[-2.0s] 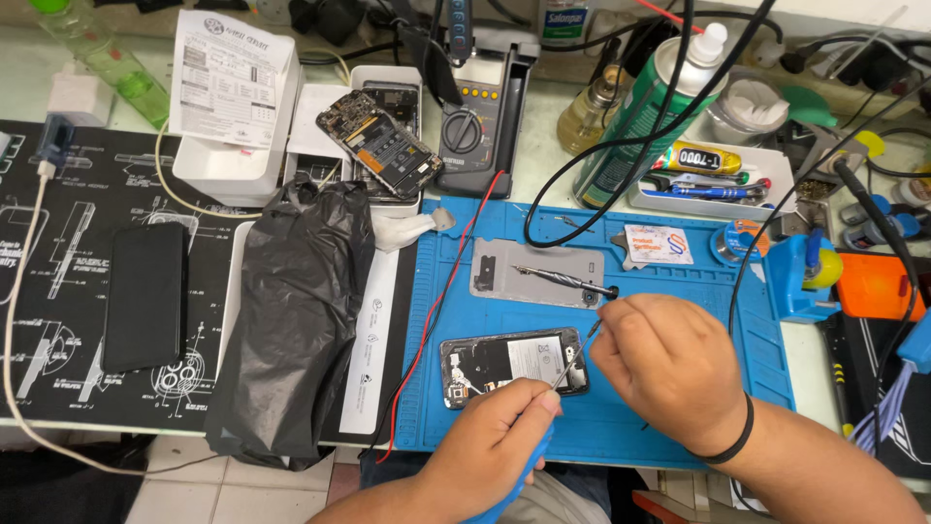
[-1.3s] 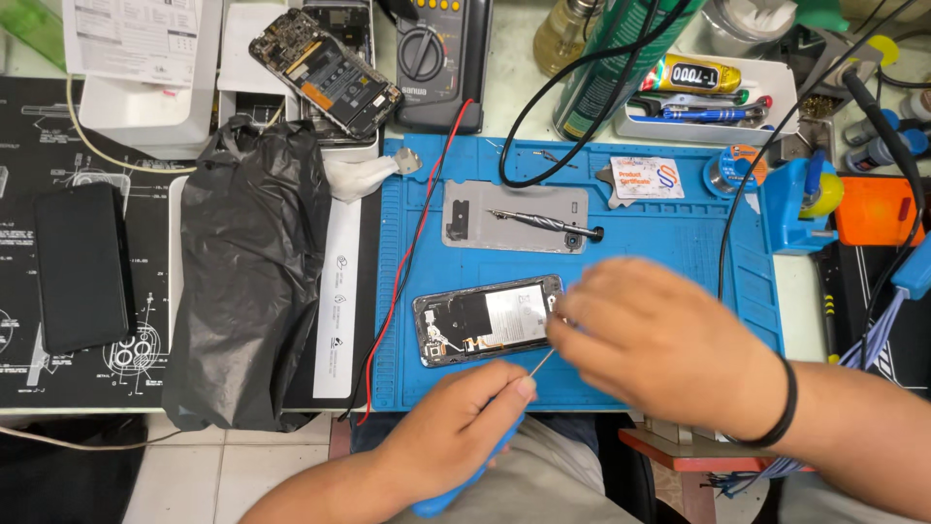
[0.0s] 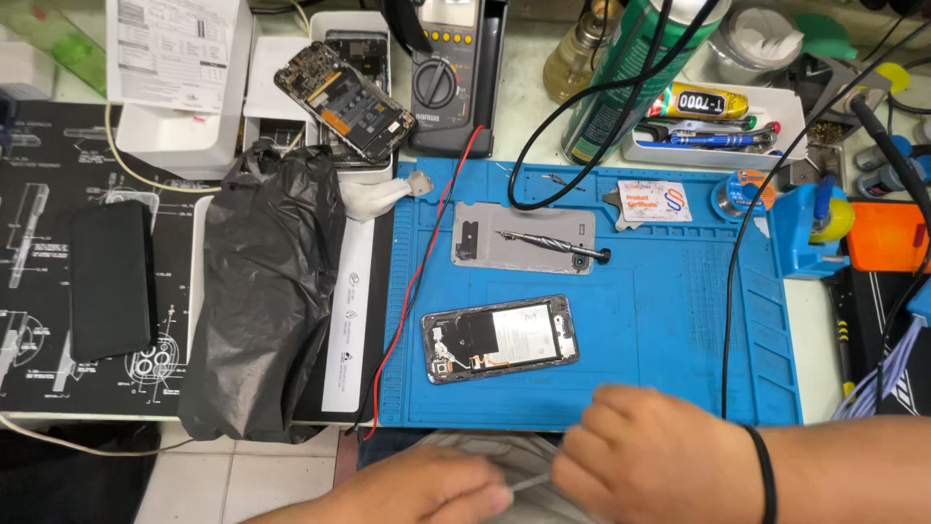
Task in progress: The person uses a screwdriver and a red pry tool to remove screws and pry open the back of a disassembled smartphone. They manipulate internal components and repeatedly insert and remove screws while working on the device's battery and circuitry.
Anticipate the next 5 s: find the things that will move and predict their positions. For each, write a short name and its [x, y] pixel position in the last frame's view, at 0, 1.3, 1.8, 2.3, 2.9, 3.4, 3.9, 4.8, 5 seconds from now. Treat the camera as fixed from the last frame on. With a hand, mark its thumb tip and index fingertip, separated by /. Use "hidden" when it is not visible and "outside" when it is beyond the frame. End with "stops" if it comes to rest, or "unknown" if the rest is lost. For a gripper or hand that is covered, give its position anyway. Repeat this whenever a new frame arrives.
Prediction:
blue-handled rotary tool with metal shaft: [512, 489] [380, 383] [384, 385] [381, 407] [452, 377] [448, 377] [475, 399] [473, 464] [470, 475]
red utility knife: hidden hidden hidden hidden [517, 305] [478, 347] [513, 369] [555, 336] [548, 338]
left hand: [505, 506]/[467, 510] [361, 321]/[385, 335] [375, 329]/[393, 348] [368, 327]/[391, 345] [497, 332]/[478, 309] [489, 354]/[492, 308] [525, 381]/[533, 334] [492, 383]/[512, 407] [490, 388]/[504, 417]

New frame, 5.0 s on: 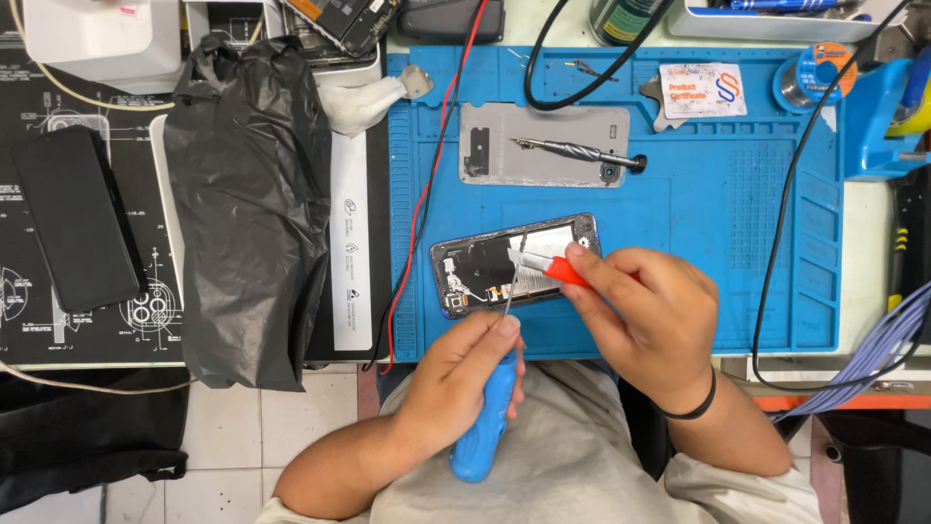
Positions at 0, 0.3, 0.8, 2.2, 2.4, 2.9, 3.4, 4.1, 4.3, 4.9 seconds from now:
blue-handled rotary tool with metal shaft: [489, 408] [485, 424] [496, 423] [498, 415] [498, 415] [510, 416] [506, 418] [500, 421] [501, 417] [509, 406]
red utility knife: [570, 272] [835, 182] [590, 307] [592, 294] [593, 284] [795, 240] [613, 290] [654, 280] [604, 293] [709, 245]
small black clump of adhesive: [524, 242] [524, 276] [545, 270] [545, 262] [545, 256] [567, 275] [557, 265] [540, 267] [545, 265] [562, 259]
left hand: [507, 324]/[522, 350] [501, 362]/[517, 383] [517, 353]/[532, 377] [518, 344]/[532, 366] [520, 344]/[531, 367] [531, 358]/[541, 378] [527, 353]/[538, 377] [514, 349]/[528, 371] [517, 348]/[532, 369] [531, 339]/[545, 358]
right hand: [567, 289]/[577, 257] [763, 207]/[787, 197] [593, 315]/[599, 277] [591, 305]/[601, 272] [592, 301]/[602, 267] [763, 247]/[792, 217] [608, 306]/[621, 268] [653, 293]/[677, 266] [598, 310]/[610, 270] [691, 258]/[713, 222]

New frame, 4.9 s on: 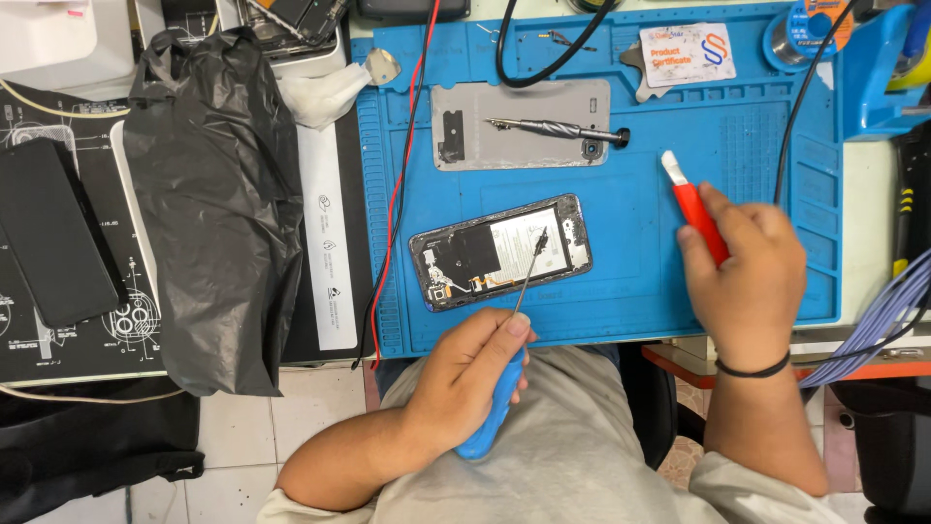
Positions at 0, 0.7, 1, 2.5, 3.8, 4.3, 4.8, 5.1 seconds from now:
blue-handled rotary tool with metal shaft: [498, 396] [498, 399] [499, 400] [495, 429] [459, 360] [397, 317] [393, 333] [388, 348]
red utility knife: [698, 215] [694, 208] [694, 208] [694, 208] [694, 208] [694, 208] [784, 193] outside
small black clump of adhesive: [541, 242] [573, 258] [581, 269] hidden [677, 163] stops
left hand: [516, 326]/[534, 344] [528, 334]/[543, 361] [529, 340]/[544, 369] [536, 390]/[532, 426] [514, 369]/[503, 359] [429, 310]/[437, 300] [380, 255]/[421, 258] [374, 255]/[418, 261]
right hand: [683, 229]/[704, 190] [585, 289]/[578, 254] [586, 301]/[586, 262] [666, 271]/[707, 295] [598, 348]/[605, 336] [670, 254]/[697, 202] [775, 204]/[738, 185] [678, 65]/[641, 15]

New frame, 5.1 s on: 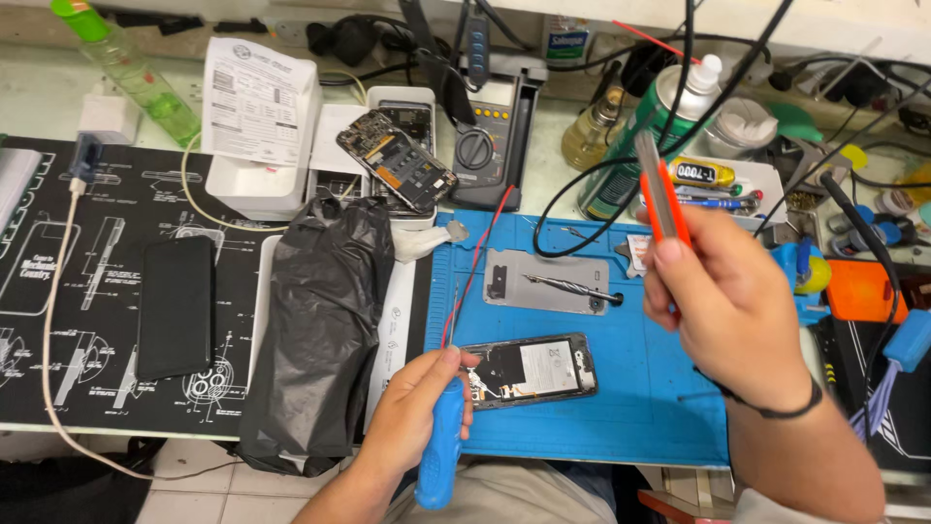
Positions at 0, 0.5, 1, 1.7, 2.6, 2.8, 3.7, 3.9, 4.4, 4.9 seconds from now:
blue-handled rotary tool with metal shaft: [445, 434] [418, 426] [437, 413] [513, 368] [698, 392] [684, 389] [698, 421] [697, 422] [690, 418] [689, 416]
left hand: [448, 353]/[476, 364] [419, 358]/[449, 368] [440, 364]/[466, 377] [471, 327]/[499, 335] [535, 397]/[563, 310] [536, 401]/[563, 312] [520, 401]/[542, 313] stops
right hand: [671, 251]/[648, 224] outside [358, 1]/outside [510, 415]/[518, 343] [679, 411]/[708, 366] [663, 405]/[694, 368] [686, 440]/[699, 408] [690, 440]/[703, 410] [684, 436]/[694, 404] [682, 435]/[693, 403]

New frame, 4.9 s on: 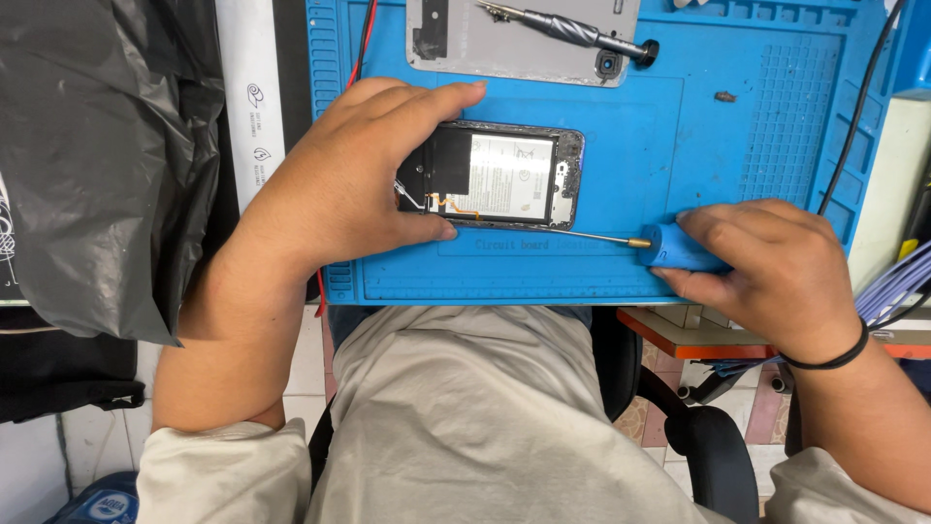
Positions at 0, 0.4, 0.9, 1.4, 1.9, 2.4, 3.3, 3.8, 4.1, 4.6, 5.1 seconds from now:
blue-handled rotary tool with metal shaft: [679, 247] [665, 246] [646, 244] [630, 241] [614, 241] [602, 240] [584, 250] [584, 251] [566, 250] [550, 249] [544, 249]
left hand: [444, 232]/[480, 90] [443, 232]/[478, 93] [440, 236]/[475, 97] [436, 239]/[467, 102] [438, 241]/[465, 107] [413, 235]/[447, 114] [401, 231]/[438, 113] [388, 224]/[434, 123] [387, 226]/[429, 119] [383, 238]/[419, 119] [371, 242]/[381, 122]
right hand: [663, 271]/[691, 233] [650, 270]/[676, 233] [632, 268]/[655, 231] [617, 264]/[636, 229] [600, 261]/[620, 226] [590, 261]/[610, 226] [569, 273]/[589, 234] [568, 270]/[590, 236] [553, 271]/[570, 235] [539, 274]/[548, 222] [534, 273]/[544, 223]

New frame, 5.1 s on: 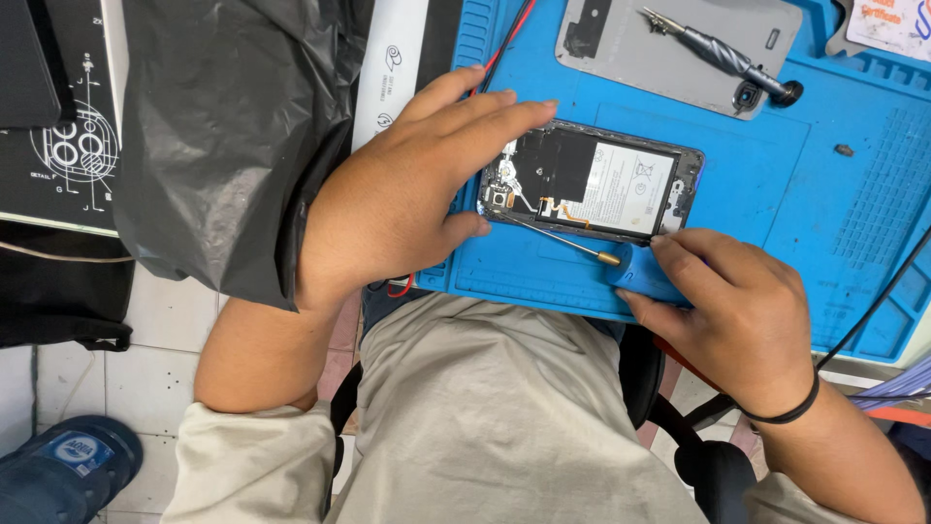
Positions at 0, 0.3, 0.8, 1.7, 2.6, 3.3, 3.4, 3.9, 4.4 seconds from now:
blue-handled rotary tool with metal shaft: [649, 274] [642, 273] [640, 272] [650, 274] [683, 273] [686, 271] [700, 270] [796, 246] [777, 242]
opened smartphone with white battery: [592, 180] [592, 182] [592, 180] [594, 180] [611, 188] stops
left hand: [479, 229]/[548, 109] [478, 231]/[542, 113] [481, 230]/[540, 113] [481, 234]/[534, 133] [493, 251]/[501, 239] [491, 230]/[502, 233] [491, 185]/[465, 179] [650, 90]/[632, 65] [833, 193]/[831, 179]
right hand: [628, 295]/[658, 248] [623, 295]/[652, 248] [623, 295]/[650, 248] [629, 293]/[662, 249] [654, 292]/[698, 253] [656, 292]/[698, 249] [665, 295]/[708, 251] [743, 259]/[810, 214] [742, 244]/[789, 199]

